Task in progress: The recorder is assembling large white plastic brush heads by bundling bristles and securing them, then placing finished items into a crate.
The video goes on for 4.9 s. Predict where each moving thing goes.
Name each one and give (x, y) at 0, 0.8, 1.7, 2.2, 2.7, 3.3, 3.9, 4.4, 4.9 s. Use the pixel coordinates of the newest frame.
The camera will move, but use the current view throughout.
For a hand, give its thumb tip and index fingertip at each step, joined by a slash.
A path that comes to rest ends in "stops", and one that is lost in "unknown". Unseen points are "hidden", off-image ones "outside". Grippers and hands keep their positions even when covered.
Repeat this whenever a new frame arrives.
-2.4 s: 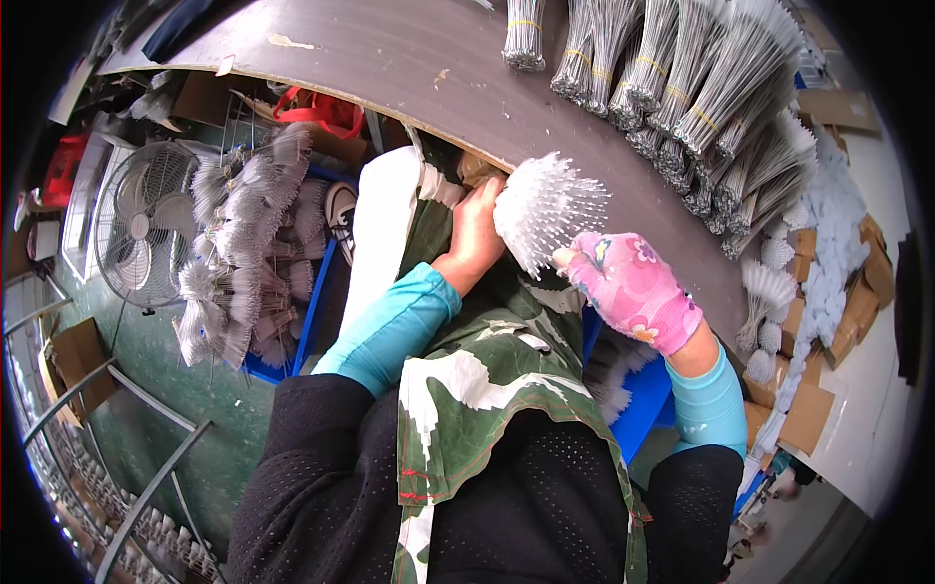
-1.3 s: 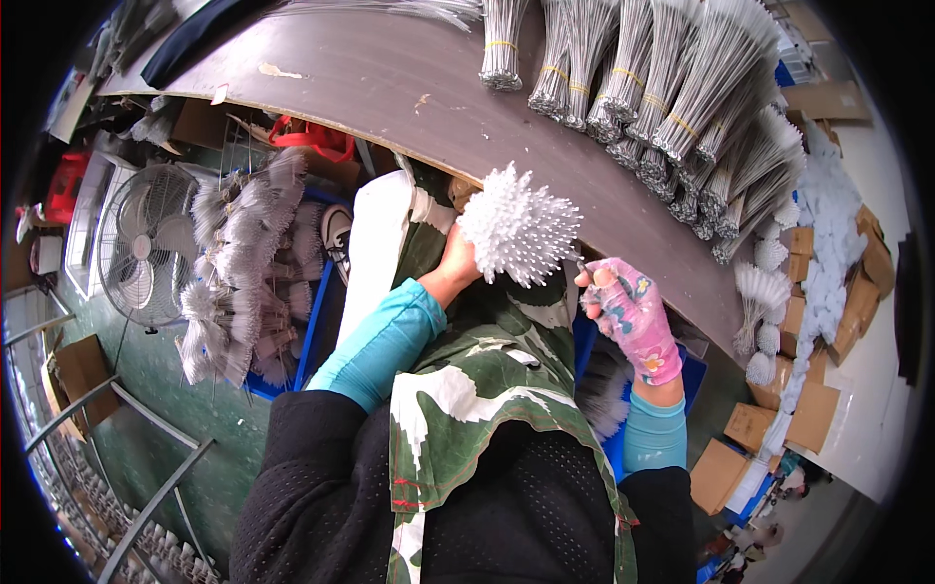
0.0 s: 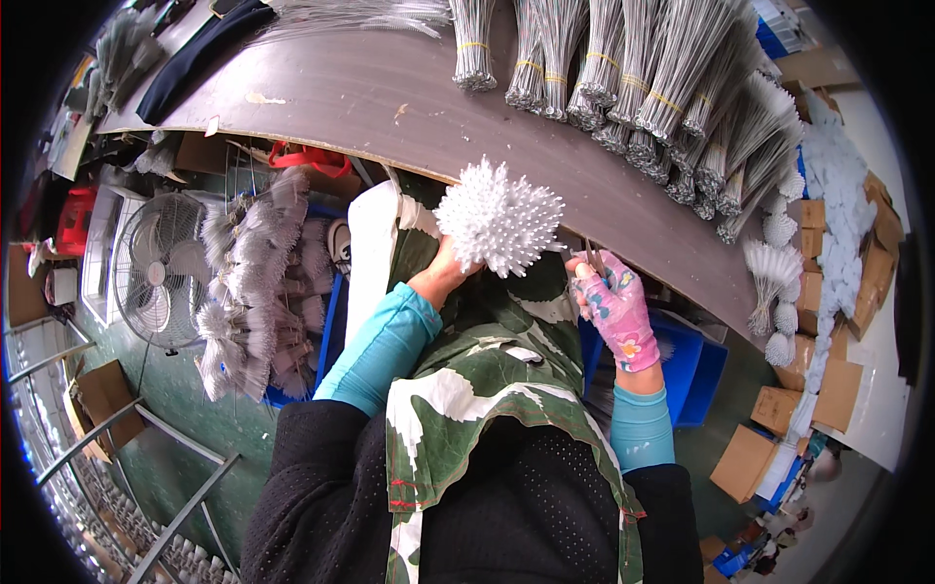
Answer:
bundle of white wire brushes: hidden hidden (495, 180) (679, 313) (614, 382) hidden hidden hidden hidden
bundle of white wire brushes: (685, 66) (685, 66) (685, 66) (685, 66) (685, 66) (686, 35) (699, 117) (512, 189) (530, 219)
small blue-handled snips: (592, 263) (566, 268) (617, 329) (638, 356) (630, 378) hidden hidden hidden hidden
right hand: (582, 264)/(571, 269) (569, 254)/(556, 279) (508, 316)/(527, 239) (652, 328)/(645, 318) (634, 363)/(627, 360) (654, 39)/(718, 49) (690, 153)/(685, 130) (487, 275)/(504, 238) (520, 260)/(567, 221)

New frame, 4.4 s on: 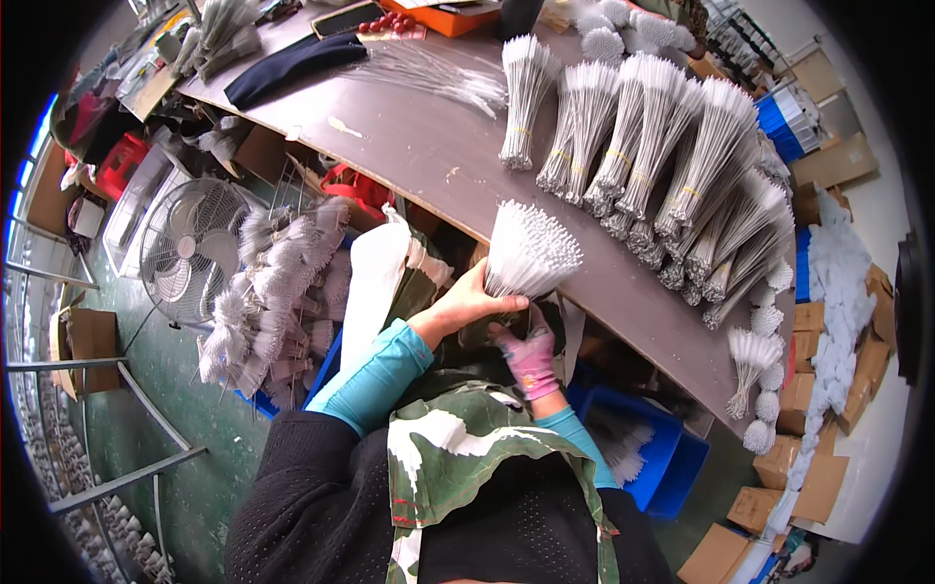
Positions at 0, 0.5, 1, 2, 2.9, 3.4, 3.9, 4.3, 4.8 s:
bundle of white wire brushes: (526, 255) (537, 284) (523, 289) (523, 304) (521, 306) (521, 304) (521, 292) (515, 283) (519, 281)
small blue-handled snips: hidden hidden (567, 332) hidden (567, 279) (589, 261) (566, 253) (685, 153) (572, 196)
single thin wire brush: hidden hidden hidden hidden hidden hidden (545, 248) (631, 85) hidden
left hand: (524, 305)/(517, 267) (517, 341)/(513, 277) (519, 330)/(520, 300) (512, 331)/(515, 299) (511, 334)/(514, 304) (511, 331)/(514, 300) (509, 339)/(519, 306) (511, 330)/(510, 290) (514, 327)/(514, 285)
right hand: (491, 327)/(512, 300) (523, 314)/(567, 291) (567, 338)/(562, 320) unknown

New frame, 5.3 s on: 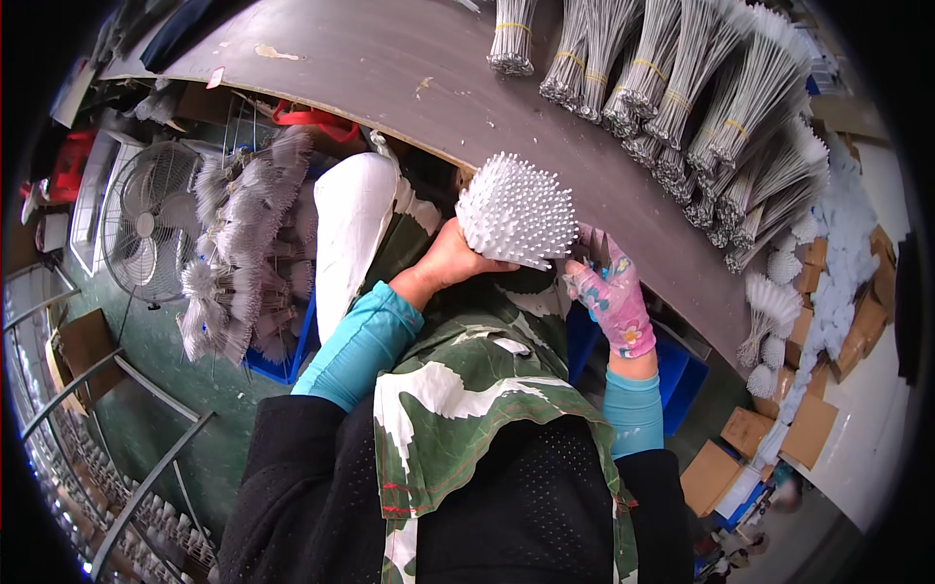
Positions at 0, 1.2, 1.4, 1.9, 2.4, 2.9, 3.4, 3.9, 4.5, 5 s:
bundle of white wire brushes: (516, 213) (523, 212) (525, 211) (527, 215) (535, 220) (544, 219) (524, 212) (504, 222) stops
small blue-handled snips: (587, 263) (583, 275) (575, 270) (826, 213) (543, 38) (607, 273) (579, 275) (554, 278) (563, 274) (562, 275)
single thin wire brush: hidden (533, 254) (533, 251) (858, 163) outside hidden hidden hidden hidden hidden
left hand: (515, 264)/(514, 217) (519, 261)/(509, 220) (520, 269)/(511, 218) (520, 276)/(512, 213) (523, 280)/(526, 228) (525, 281)/(536, 234) (516, 274)/(485, 185) (504, 241)/(505, 216) (497, 246)/(494, 227) (497, 243)/(493, 226)
right hand: (572, 263)/(568, 227) (554, 275)/(562, 249) (559, 262)/(558, 242) (876, 181)/(867, 178) outside (582, 276)/(596, 223) (504, 258)/(554, 223) (539, 279)/(545, 242) (570, 256)/(553, 283) (570, 255)/(556, 281)

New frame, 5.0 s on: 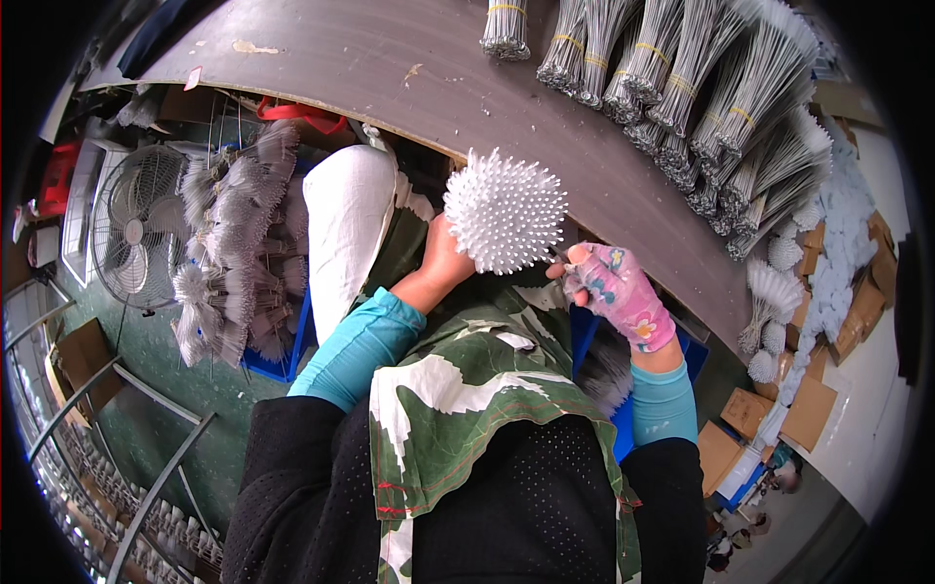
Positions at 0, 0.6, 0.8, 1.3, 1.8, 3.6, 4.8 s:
bundle of white wire brushes: (505, 212) (507, 213) (508, 215) (510, 215) (517, 221) stops
small blue-handled snips: (565, 267) (563, 268) (562, 267) (574, 251) (573, 243) (573, 254) (538, 246)
left hand: (495, 233)/(491, 215) (491, 222)/(487, 205) (492, 222)/(489, 205) (493, 224)/(490, 205) (494, 222)/(486, 205) (490, 221)/(477, 190) (492, 222)/(480, 190)
right hand: (574, 247)/(559, 274) (569, 248)/(557, 281) (564, 249)/(552, 277) (584, 242)/(572, 270) (568, 221)/(577, 258) (576, 232)/(574, 271) (536, 241)/(538, 232)

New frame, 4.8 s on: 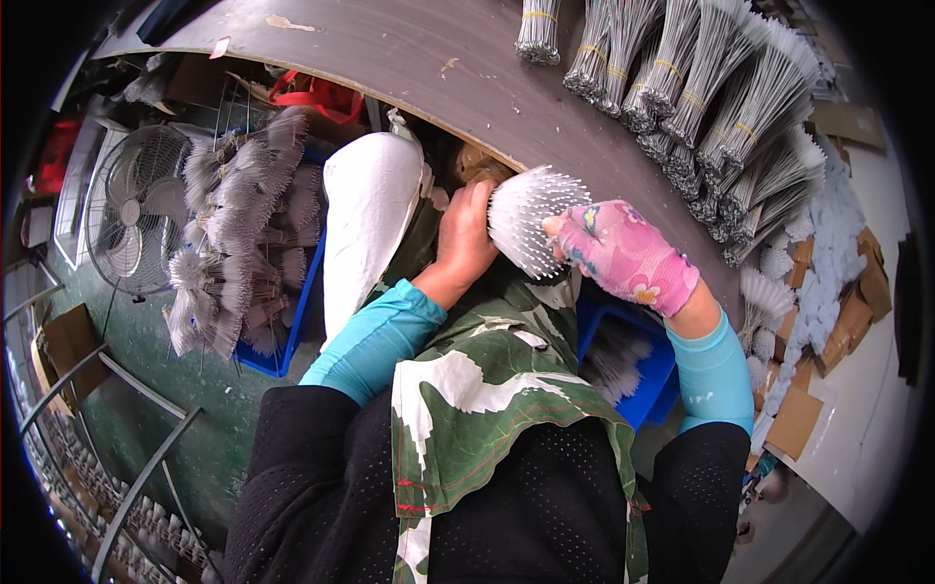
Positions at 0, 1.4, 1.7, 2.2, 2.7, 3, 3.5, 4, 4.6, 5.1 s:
small blue-handled snips: (558, 241) hidden hidden (628, 255) (593, 237) (590, 239) (583, 263) (582, 264) (570, 270) (581, 274)
left hand: (504, 219)/(496, 188) (534, 263)/(516, 186) (520, 232)/(520, 204) (508, 228)/(510, 208) (507, 230)/(505, 206) (511, 230)/(505, 197) (512, 224)/(505, 190) stops
right hand: (558, 235)/(557, 228) (529, 261)/(574, 195) (529, 268)/(575, 200) (640, 232)/(601, 245) (598, 227)/(589, 259) (593, 226)/(587, 258) (592, 250)/(582, 281) (590, 253)/(582, 282) (578, 255)/(564, 280) (591, 259)/(571, 285)

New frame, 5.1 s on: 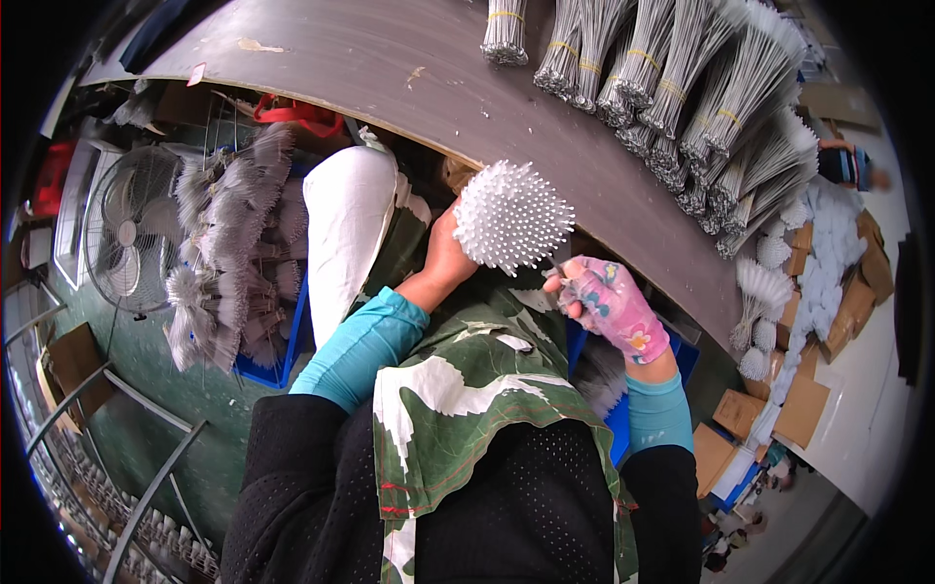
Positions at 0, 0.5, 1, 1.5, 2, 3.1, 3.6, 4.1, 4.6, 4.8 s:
bundle of white wire brushes: (513, 216) (538, 212) (511, 215) (512, 224) (516, 225) stops
small blue-handled snips: (562, 277) (570, 264) (576, 250) (583, 237) (581, 236) (590, 243) (570, 246) stops
left hand: (493, 227)/(488, 197) (522, 259)/(532, 213) (502, 231)/(497, 203) (487, 218)/(486, 198) (493, 225)/(489, 201) (490, 208)/(498, 195) (494, 229)/(492, 203) (494, 222)/(487, 197) stops
right hand: (571, 262)/(553, 289) (531, 276)/(566, 188) (564, 263)/(569, 212) (588, 227)/(590, 254) (579, 226)/(593, 251) (602, 234)/(583, 259) (574, 217)/(569, 245) (554, 221)/(574, 249) (555, 218)/(567, 251) (560, 229)/(571, 260)

